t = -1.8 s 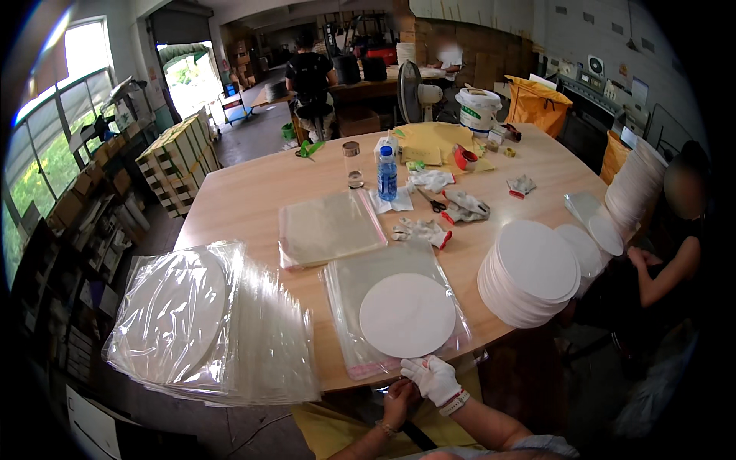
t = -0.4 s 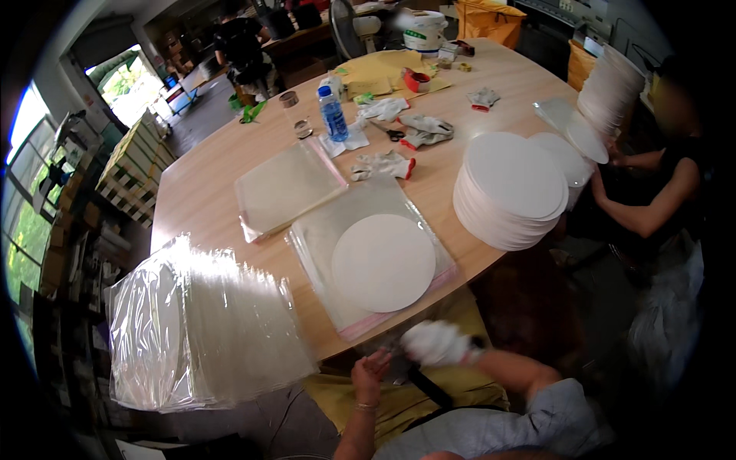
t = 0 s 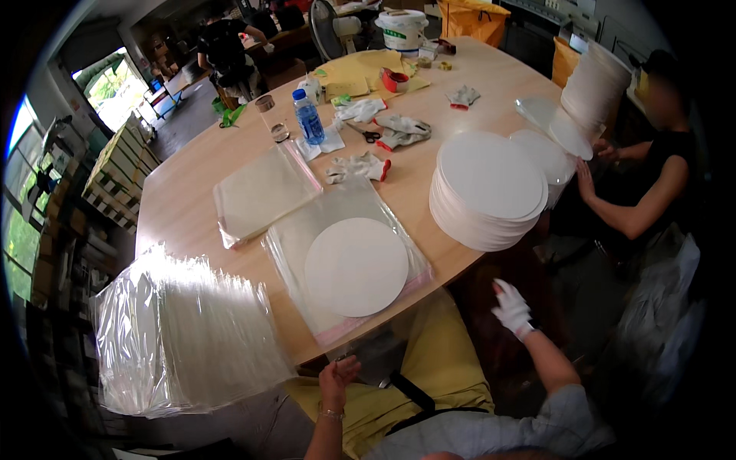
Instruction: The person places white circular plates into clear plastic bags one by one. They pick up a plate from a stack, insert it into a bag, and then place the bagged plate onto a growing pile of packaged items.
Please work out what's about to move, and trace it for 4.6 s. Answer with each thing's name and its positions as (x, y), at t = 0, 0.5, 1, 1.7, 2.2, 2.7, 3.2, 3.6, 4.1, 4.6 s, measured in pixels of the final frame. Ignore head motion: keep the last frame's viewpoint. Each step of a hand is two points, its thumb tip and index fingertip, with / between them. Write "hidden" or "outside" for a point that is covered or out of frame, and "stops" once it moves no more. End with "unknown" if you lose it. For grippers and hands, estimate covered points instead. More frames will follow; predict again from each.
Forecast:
white circular plate: (357, 267) (360, 268) (366, 283) (367, 284) (366, 287) (362, 297) (306, 290) (122, 349) (122, 342) (122, 342)
clear plastic bag: (354, 274) (355, 272) (355, 270) (353, 268) (353, 271) (354, 277) (297, 278) (122, 353) (125, 341) (125, 341)
left hand: (330, 361)/(349, 358) (336, 356)/(337, 348) (330, 350)/(336, 356) (321, 348)/(319, 353) (337, 354)/(350, 348) (360, 341)/(359, 336) (306, 383)/(300, 369) (125, 391)/(104, 387) (133, 369)/(118, 350) (307, 387)/(307, 378)
right hand: (497, 311)/(498, 289) (435, 297)/(435, 296) (438, 285)/(440, 285) (431, 276)/(439, 275) (432, 272)/(439, 271) (436, 278)/(437, 274) (389, 298)/(375, 281) (151, 326)/(162, 339) (328, 296)/(319, 293) (509, 213)/(504, 202)

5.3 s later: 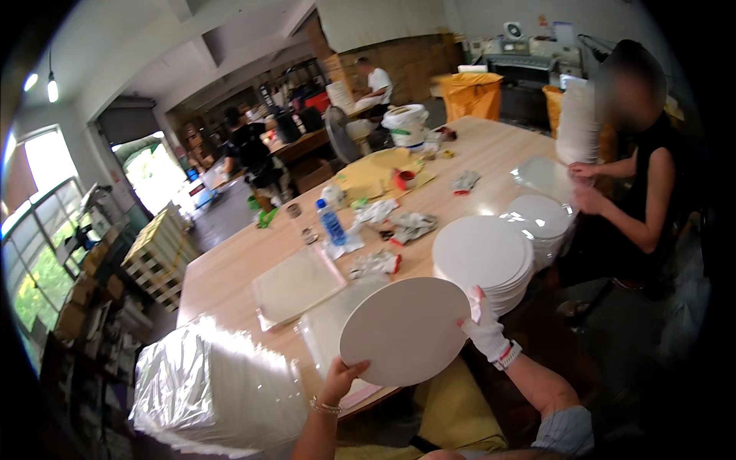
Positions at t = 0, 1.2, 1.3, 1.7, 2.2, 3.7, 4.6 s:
white circular plate: (405, 331) (415, 395) (405, 379) (393, 351) (392, 360) (378, 343) (380, 344)
clear plastic bag: (343, 333) (364, 336) (358, 338) (356, 340) (382, 352) (370, 351) (377, 350)
left hand: (367, 364)/(368, 355) (360, 364)/(356, 361) (349, 364)/(342, 360) (354, 367)/(352, 362) (420, 397)/(419, 391) (369, 419)/(383, 418) (355, 424)/(370, 422)
right hand: (459, 323)/(466, 302) (466, 382)/(458, 382) (455, 379)/(447, 377) (432, 369)/(430, 365) (424, 386)/(422, 379) (413, 379)/(412, 376) (503, 363)/(501, 345)

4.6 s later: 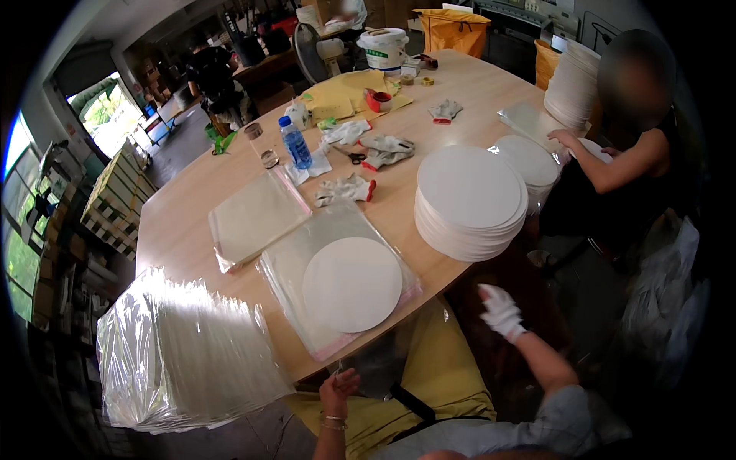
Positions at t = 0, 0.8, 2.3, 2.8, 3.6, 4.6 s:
white circular plate: (352, 284) (355, 290) (357, 302) (359, 327) (137, 340) (128, 358)
clear plastic bag: (350, 292) (346, 286) (344, 289) (342, 297) (145, 333) (133, 356)
left hand: (330, 376)/(346, 373) (338, 364)/(339, 361) (371, 373)/(357, 364) (363, 368)/(366, 360) (134, 381)/(95, 365) (290, 410)/(292, 402)
right hand: (483, 311)/(482, 291) (435, 305)/(433, 303) (424, 291)/(436, 292) (426, 315)/(423, 295) (156, 334)/(160, 336) (496, 218)/(492, 212)

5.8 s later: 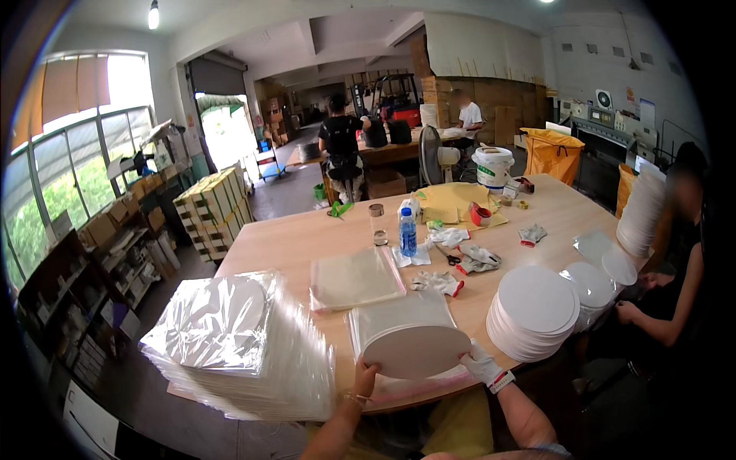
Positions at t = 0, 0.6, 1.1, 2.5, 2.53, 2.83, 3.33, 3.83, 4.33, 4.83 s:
white circular plate: (416, 351) (469, 408) (434, 376) (417, 350) (417, 351) (418, 353) (414, 355) (417, 352) (418, 356) (416, 365)
clear plastic bag: (405, 333) (404, 345) (408, 353) (412, 354) (411, 355) (413, 357) (410, 359) (417, 350) (415, 345) (411, 348)
left hand: (380, 365)/(378, 351) (404, 381)/(404, 374) (380, 365)/(375, 366) (382, 417)/(390, 421) (382, 419)/(390, 422) (386, 423)/(398, 426) (374, 426)/(389, 428) (361, 424)/(369, 425) (377, 418)/(378, 415) (370, 409)/(370, 416)
right hand: (463, 356)/(463, 350) (516, 405)/(507, 402) (469, 398)/(466, 395) (471, 376)/(470, 377) (474, 371)/(476, 370) (420, 413)/(419, 409) (549, 402)/(555, 400) (470, 389)/(471, 387) (477, 391)/(478, 388) (475, 378)/(479, 382)

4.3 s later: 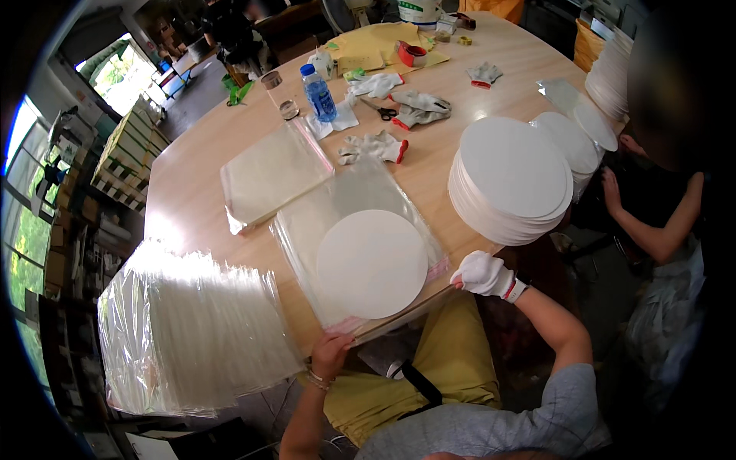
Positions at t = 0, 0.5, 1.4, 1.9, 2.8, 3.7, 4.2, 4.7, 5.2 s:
white circular plate: (371, 263) (374, 275) (379, 274) (372, 283) (127, 341) stops
clear plastic bag: (361, 255) (363, 258) (367, 256) (362, 261) (132, 343) (133, 334) stops
white circular plate: (514, 167) (514, 167) (514, 167) (514, 167) (514, 167) (522, 167) (520, 163) (448, 245) (369, 256)
left hand: (350, 343)/(350, 340) (339, 334)/(343, 340) (382, 353)/(369, 343) (369, 329)/(373, 327) (130, 387)/(99, 403) (184, 451)/(182, 430) (380, 344)/(382, 326) (400, 291)/(399, 272) (327, 282)/(314, 268)
right hand: (457, 287)/(458, 283) (452, 270)/(457, 274) (450, 263)/(456, 263) (424, 267)/(422, 262) (150, 336)/(151, 329) (552, 222)/(546, 200) (552, 208)/(552, 208) (508, 255)/(533, 220) (426, 250)/(419, 230)

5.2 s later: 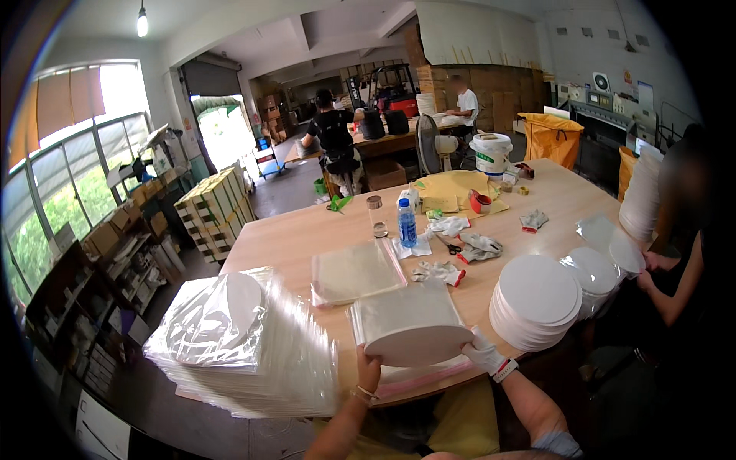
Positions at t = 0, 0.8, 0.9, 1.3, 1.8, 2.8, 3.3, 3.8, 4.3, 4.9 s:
white circular plate: (420, 345) (450, 406) (446, 400) (441, 361) (436, 363) (425, 342) (425, 344) (421, 346) (425, 342) (428, 359)
clear plastic bag: (408, 330) (413, 336) (415, 339) (413, 339) (426, 356) (418, 350) (418, 352) (418, 353) (421, 346) (419, 346)
left hand: (381, 357)/(374, 344) (401, 361)/(399, 358) (398, 359)/(396, 355) (390, 357)/(393, 358) (444, 401)/(444, 395) (394, 408)/(406, 412) (386, 418)/(397, 419) (379, 418)/(395, 421) (379, 412)/(382, 403) (378, 405)/(381, 414)
right hand: (464, 347)/(462, 332) (499, 398)/(488, 400) (491, 397)/(482, 397) (473, 386)/(470, 382) (461, 389)/(461, 385) (478, 365)/(479, 362) (405, 417)/(406, 414) (536, 419)/(540, 404) (480, 379)/(479, 376) (485, 373)/(489, 373)

